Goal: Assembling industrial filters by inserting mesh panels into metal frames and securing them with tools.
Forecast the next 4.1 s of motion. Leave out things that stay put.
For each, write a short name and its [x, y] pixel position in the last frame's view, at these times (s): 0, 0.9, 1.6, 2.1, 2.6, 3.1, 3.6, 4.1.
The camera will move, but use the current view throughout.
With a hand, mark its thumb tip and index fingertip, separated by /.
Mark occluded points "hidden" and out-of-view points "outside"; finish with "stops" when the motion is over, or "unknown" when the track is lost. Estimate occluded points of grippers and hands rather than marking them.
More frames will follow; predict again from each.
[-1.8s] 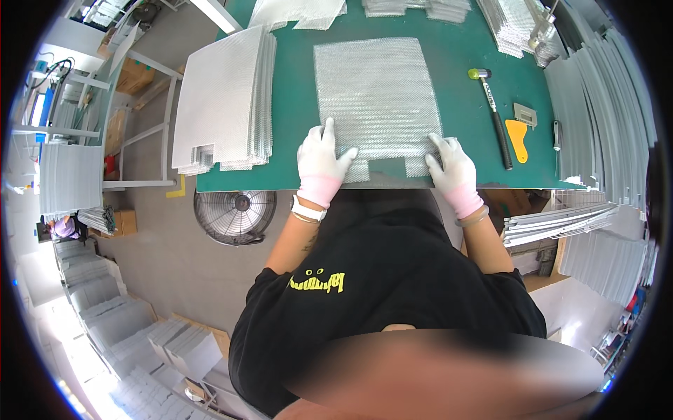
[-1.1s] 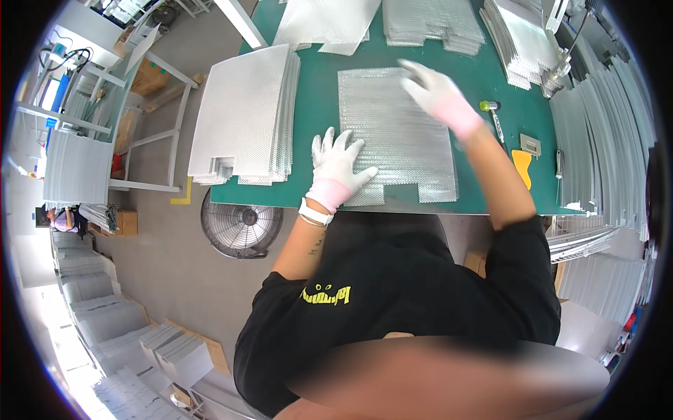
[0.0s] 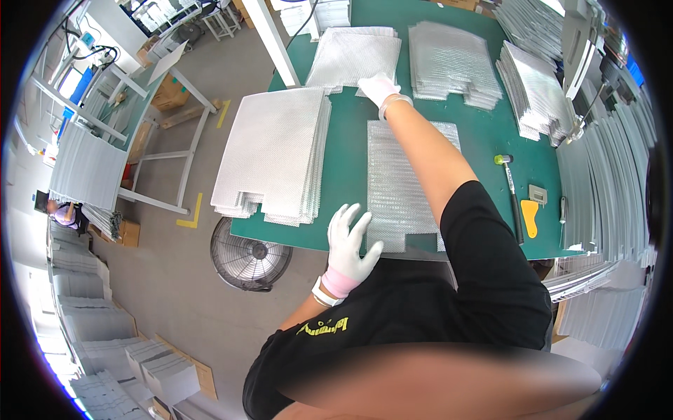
notched fine mesh sheet: [355, 56] [341, 62] [347, 47] [346, 45] [345, 46] [344, 43] [368, 37] [353, 56]
left hand: [374, 243]/[367, 214] [371, 246]/[363, 218] [374, 247]/[365, 220] [375, 248]/[367, 222] [376, 248]/[366, 222] [367, 247]/[359, 219] [311, 46]/[300, 48] [333, 62]/[311, 58]
right hand: [365, 80]/[373, 83] [356, 80]/[359, 78] [364, 53]/[365, 47] [364, 54]/[363, 46] [362, 55]/[362, 48] [381, 50]/[395, 29] [398, 52]/[408, 31] [374, 67]/[386, 57]

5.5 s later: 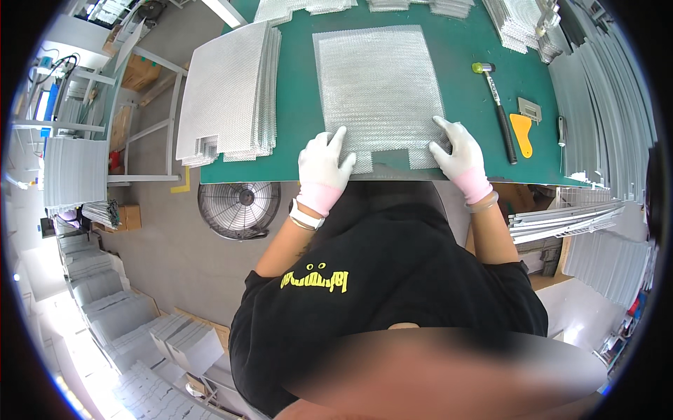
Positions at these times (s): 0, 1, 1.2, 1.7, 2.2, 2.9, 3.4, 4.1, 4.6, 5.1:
notched expanded metal mesh sheet: outside outside outside [522, 1] [526, 1] [409, 14] [374, 80] [377, 95] [380, 95] [387, 119]
gray plastic latch: [529, 109] [529, 109] [529, 109] [529, 109] [529, 109] [529, 109] [529, 109] [529, 109] [532, 103] [535, 96]
left hand: [353, 157]/[343, 128] [351, 151]/[341, 125] [344, 151]/[328, 119] [342, 163]/[324, 129] [339, 177]/[324, 145] [369, 138]/[364, 105] [347, 132]/[308, 97] [361, 140]/[333, 107] [354, 133]/[333, 98] [373, 202]/[373, 199]
right hand: [437, 144]/[437, 119] [510, 20]/[524, 23] [517, 6]/[535, 10] [541, 5]/[560, 15] [527, 7]/[551, 16] [443, 87]/[482, 41] [442, 137]/[463, 92] [429, 142]/[442, 111] [496, 101]/[507, 98] [531, 100]/[533, 96]

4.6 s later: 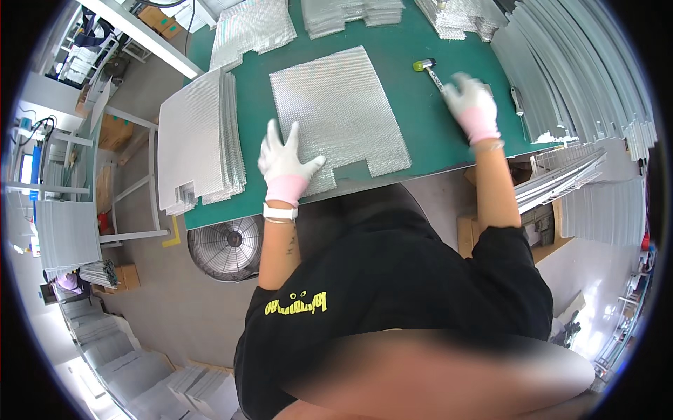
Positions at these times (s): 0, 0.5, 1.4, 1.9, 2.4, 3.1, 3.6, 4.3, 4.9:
notched expanded metal mesh sheet: [336, 115] [341, 135] [345, 139] [345, 139] [345, 142] [357, 154] [362, 143] [348, 118] [348, 118]
gray plastic latch: [481, 85] [483, 78] [368, 202] [368, 207] [366, 203] [410, 207] [396, 194] [366, 165] [366, 165]
bendable metal frame strip: hidden hidden hidden hidden hidden hidden hidden [478, 187] [374, 207]
left hand: [319, 156]/[294, 127] [345, 215]/[345, 212] [351, 203]/[356, 202] [357, 203]/[367, 207] [361, 213]/[366, 209] [405, 192]/[405, 160] [382, 177]/[391, 153] [397, 228]/[401, 215] [197, 234]/[212, 218]
right hand: [446, 94]/[457, 88] [480, 83]/[481, 79] [379, 200]/[370, 203] [393, 189]/[389, 196] [392, 192]/[386, 193] [420, 189]/[411, 189] [388, 201]/[379, 202] [433, 205]/[433, 203] [508, 174]/[491, 165]

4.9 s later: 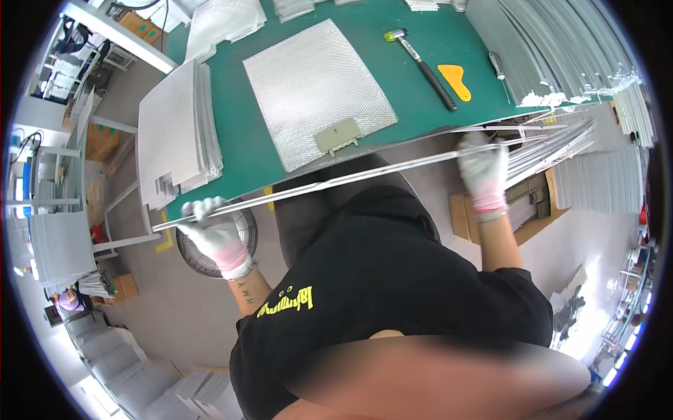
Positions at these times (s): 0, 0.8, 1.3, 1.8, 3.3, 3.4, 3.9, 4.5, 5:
notched expanded metal mesh sheet: [317, 92] [317, 92] [325, 101] [307, 64] [318, 55] [310, 55] [313, 22] [209, 38] outside
gray plastic latch: [338, 135] [338, 135] [333, 157] [317, 105] [332, 88] [326, 90] [338, 80] [249, 150] [276, 16]
bendable metal frame strip: [352, 178] [378, 243] [393, 237] [397, 232] [402, 229] [398, 229] [419, 233] [347, 247] [307, 149]
left hand: [175, 224]/[189, 207] [304, 162]/[265, 140] [380, 159]/[394, 158] [367, 81]/[373, 77] [269, 115]/[262, 104] [243, 114]/[258, 105] [265, 112]/[258, 98] [166, 202]/[159, 191] [168, 74]/[148, 59]
right hand: [496, 138]/[476, 131] [383, 64]/[379, 75] [396, 154]/[389, 139] [403, 154]/[400, 127] [379, 69]/[377, 69] [373, 69]/[372, 69] [401, 64]/[394, 57] [350, 80]/[327, 40] outside

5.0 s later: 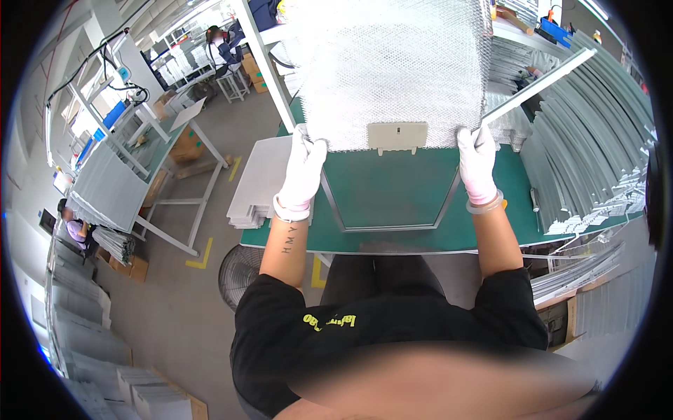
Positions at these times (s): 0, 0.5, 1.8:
notched expanded metal mesh sheet: [391, 65] [374, 72] [388, 104]
gray plastic latch: [397, 135] [392, 145] [390, 173]
left hand: [321, 138]/[304, 117] [338, 151]/[332, 153] [332, 164]/[324, 162]
right hand: [457, 127]/[458, 123] [449, 141]/[450, 127] [452, 162]/[453, 142]

